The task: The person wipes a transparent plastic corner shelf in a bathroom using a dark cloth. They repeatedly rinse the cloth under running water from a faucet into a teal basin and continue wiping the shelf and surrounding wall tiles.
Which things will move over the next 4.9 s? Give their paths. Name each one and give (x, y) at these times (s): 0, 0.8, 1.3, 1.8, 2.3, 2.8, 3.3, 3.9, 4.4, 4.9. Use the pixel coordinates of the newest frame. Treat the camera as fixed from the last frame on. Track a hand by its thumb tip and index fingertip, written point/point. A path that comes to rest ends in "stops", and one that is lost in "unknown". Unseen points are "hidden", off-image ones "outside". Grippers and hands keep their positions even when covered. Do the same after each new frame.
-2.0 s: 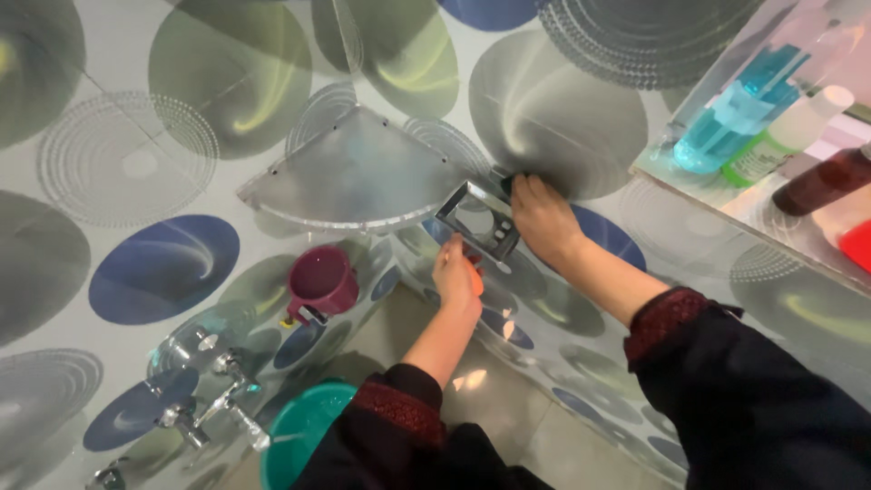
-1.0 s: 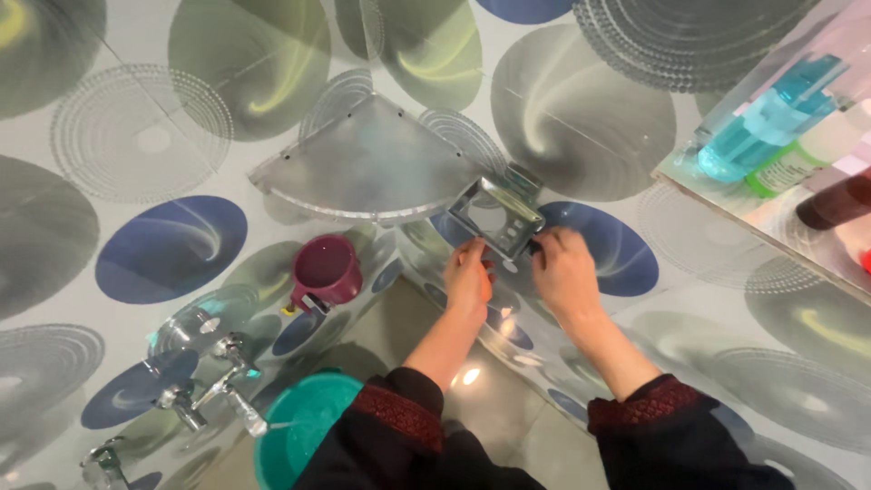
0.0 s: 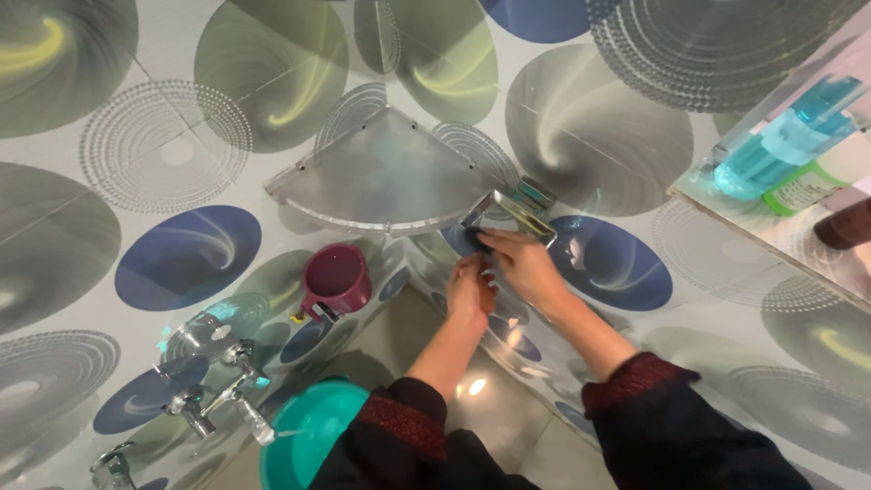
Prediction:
dark scrubbing cloth: (476, 237) (464, 222) (469, 215) (483, 212) (464, 227) (476, 239) (463, 226) (520, 237) (501, 273) (531, 299)
orange soap bar: (486, 301) (490, 307) (503, 317) (495, 316) (498, 317) (497, 302) (489, 292) (480, 299) (486, 322) hidden
left hand: (476, 258)/(478, 255) (477, 266)/(483, 270) (491, 269)/(494, 273) (484, 273)/(490, 277) (487, 272)/(491, 276) (476, 260)/(495, 265) (474, 245)/(480, 241) (471, 260)/(477, 248) (485, 266)/(492, 266) (528, 335)/(516, 338)
right hand: (499, 253)/(482, 235) (486, 248)/(468, 226) (482, 228)/(475, 207) (499, 218)/(489, 201) (484, 238)/(466, 227) (500, 236)/(485, 223) (482, 232)/(466, 221) (541, 247)/(532, 232) (519, 287)/(519, 277) (552, 310)/(543, 293)

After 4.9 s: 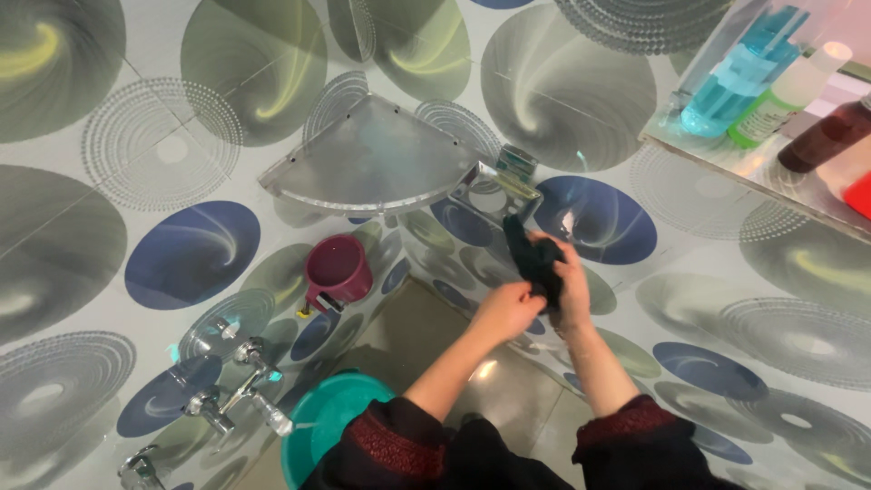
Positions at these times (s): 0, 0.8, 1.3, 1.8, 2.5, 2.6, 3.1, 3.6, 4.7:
dark scrubbing cloth: (536, 261) (517, 232) (517, 244) (503, 259) (469, 205) (481, 205) (485, 207) (512, 253) (464, 197)
left hand: (538, 296)/(526, 301) (486, 216)/(488, 229) (486, 223)/(486, 234) (489, 222)/(489, 232) (477, 215)/(469, 228) (476, 216)/(468, 231) (477, 218)/(469, 235) (478, 215)/(474, 222) (452, 209)/(454, 207)
right hand: (557, 268)/(546, 254) (543, 211)/(529, 198) (529, 237)/(522, 232) (530, 239)/(527, 233) (483, 212)/(473, 206) (485, 207)/(482, 200) (488, 208)/(487, 200) (534, 250)/(524, 246) (482, 210)/(475, 199)

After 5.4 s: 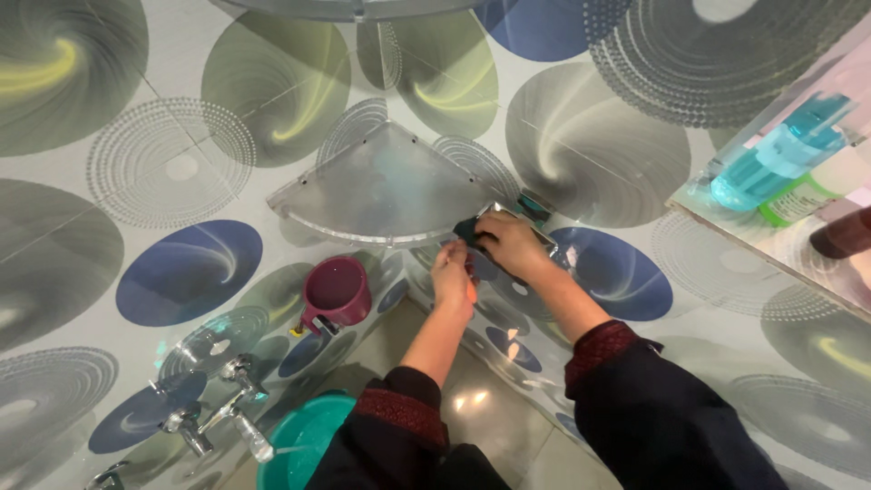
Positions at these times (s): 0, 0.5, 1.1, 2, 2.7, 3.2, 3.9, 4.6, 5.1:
dark scrubbing cloth: (468, 231) (510, 222) (522, 251) (529, 238) (488, 256) (500, 220) (501, 237) (492, 235) (463, 302)
orange soap bar: (471, 291) hidden hidden hidden (477, 291) (483, 293) (483, 296) (481, 306) (427, 302)
left hand: (460, 242)/(463, 242) (460, 240)/(462, 239) (460, 239)/(461, 237) (464, 239)/(467, 238) (454, 241)/(463, 244) (456, 240)/(470, 252) (476, 249)/(482, 251) (467, 254)/(473, 271) (400, 272)/(405, 278)
right hand: (482, 242)/(480, 231) (524, 243)/(516, 229) (544, 261)/(524, 250) (536, 246)/(529, 229) (502, 263)/(493, 247) (514, 235)/(505, 216) (523, 240)/(513, 226) (509, 243)/(495, 236) (460, 279)/(457, 294)

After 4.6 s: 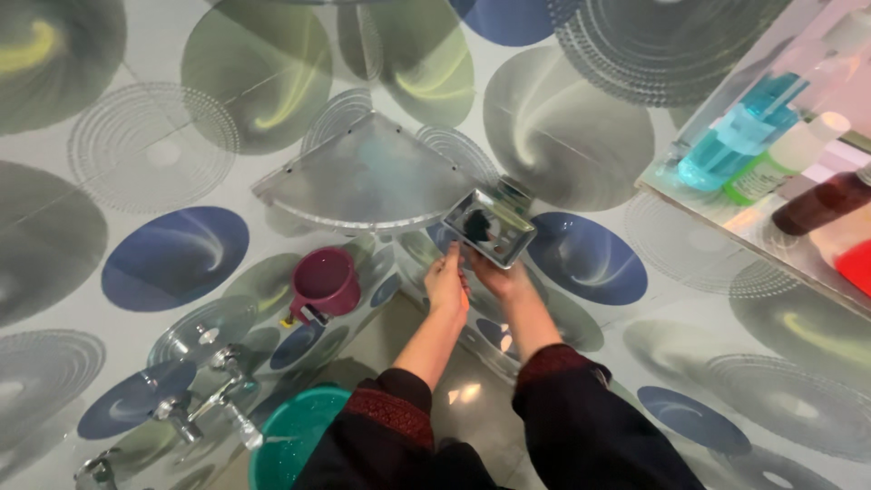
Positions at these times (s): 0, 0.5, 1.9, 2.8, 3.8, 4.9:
dark scrubbing cloth: (478, 226) (447, 292) (379, 314) (465, 121) (488, 280) (548, 392)
orange soap bar: (464, 295) (408, 295) (300, 374) (373, 199) (284, 311) (493, 214)
maroon plastic mug: (325, 282) (325, 282) (347, 297) (422, 155) (427, 284) (496, 363)
left hand: (451, 244)/(457, 261) (385, 262)/(391, 268) (301, 354)/(303, 352) (360, 166)/(364, 162) (281, 294)/(276, 289) (508, 224)/(499, 204)
right hand: (493, 234)/(481, 228) (444, 269)/(442, 284) (368, 295)/(377, 301) (434, 121)/(454, 142) (450, 268)/(460, 283) (526, 361)/(531, 375)

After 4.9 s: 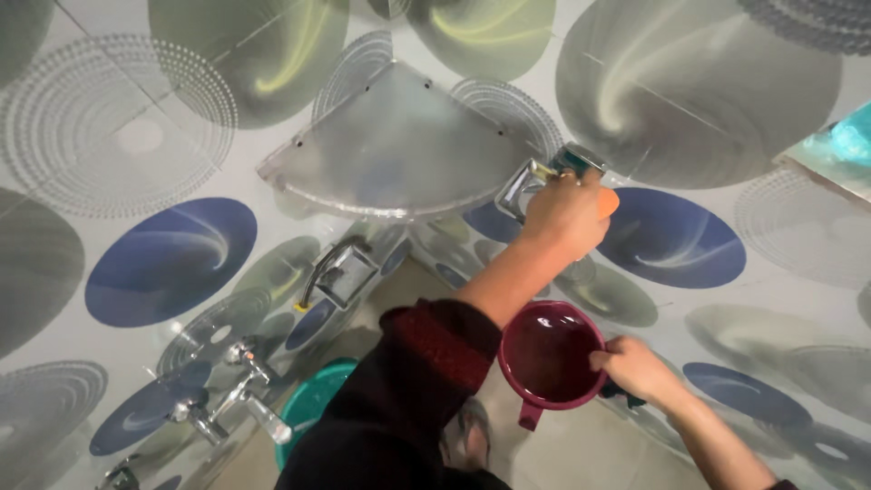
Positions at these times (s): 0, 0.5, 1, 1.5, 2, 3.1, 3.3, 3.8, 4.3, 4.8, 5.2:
dark scrubbing cloth: (621, 392) (580, 374) (552, 362) (454, 307) hidden (353, 175) (380, 119) (386, 104) (383, 93) (482, 147) (454, 198)
orange soap bar: (606, 203) (373, 292) (368, 272) (336, 294) stops
maroon plastic mug: (551, 354) (515, 357) (492, 344) (391, 302) (359, 345) (416, 349) (419, 351) (420, 357) (422, 361) (441, 353) (446, 353)
left hand: (600, 208)/(588, 181) (379, 305)/(359, 288) (375, 288)/(363, 275) (357, 320)/(353, 309) (334, 375)/(326, 360) (393, 382)/(385, 376) (396, 383)/(387, 378) (396, 387)/(388, 383) (398, 392)/(390, 388) (415, 382)/(408, 373) (419, 378)/(413, 372)
right hand: (594, 357)/(597, 371) (555, 352)/(560, 362) (527, 339)/(531, 351) (425, 278)/(450, 292) (389, 146)/(381, 131) (381, 170)/(348, 152) (382, 134)/(363, 108) (382, 120)/(375, 107) (401, 107)/(395, 101) (490, 149)/(482, 142) (463, 201)/(453, 200)

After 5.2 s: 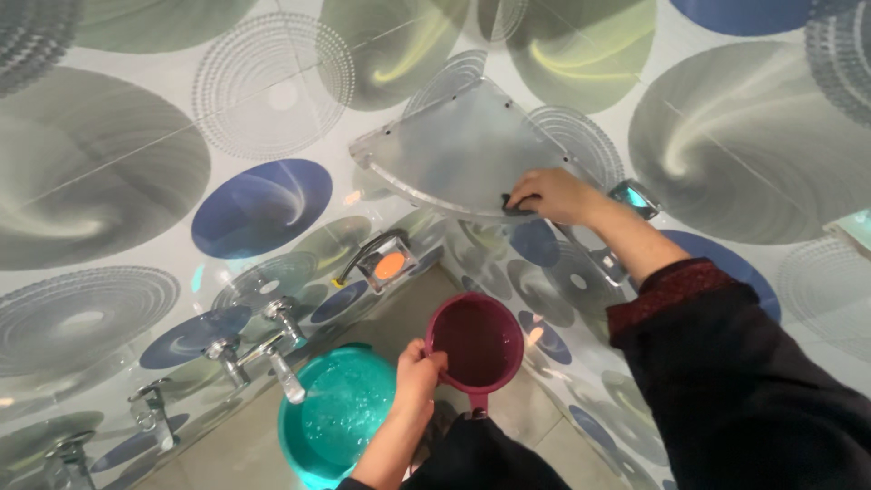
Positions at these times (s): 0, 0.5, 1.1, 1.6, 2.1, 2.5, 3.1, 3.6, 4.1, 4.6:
dark scrubbing cloth: (516, 204) (485, 204) (488, 208) (492, 209) (450, 189) (437, 202) (462, 107) (391, 158) (364, 144) (360, 161)
maroon plastic mug: (474, 343) (468, 337) (465, 338) (460, 337) (463, 334) (462, 334) (458, 329) (459, 333) (456, 332) (463, 336)
right hand: (524, 208)/(515, 205) (493, 210)/(487, 205) (491, 205)/(481, 203) (505, 206)/(497, 199) (452, 189)/(448, 183) (439, 197)/(426, 193) (459, 115)/(461, 109) (383, 153)/(386, 141) (362, 153)/(365, 142) (359, 162)/(358, 148)

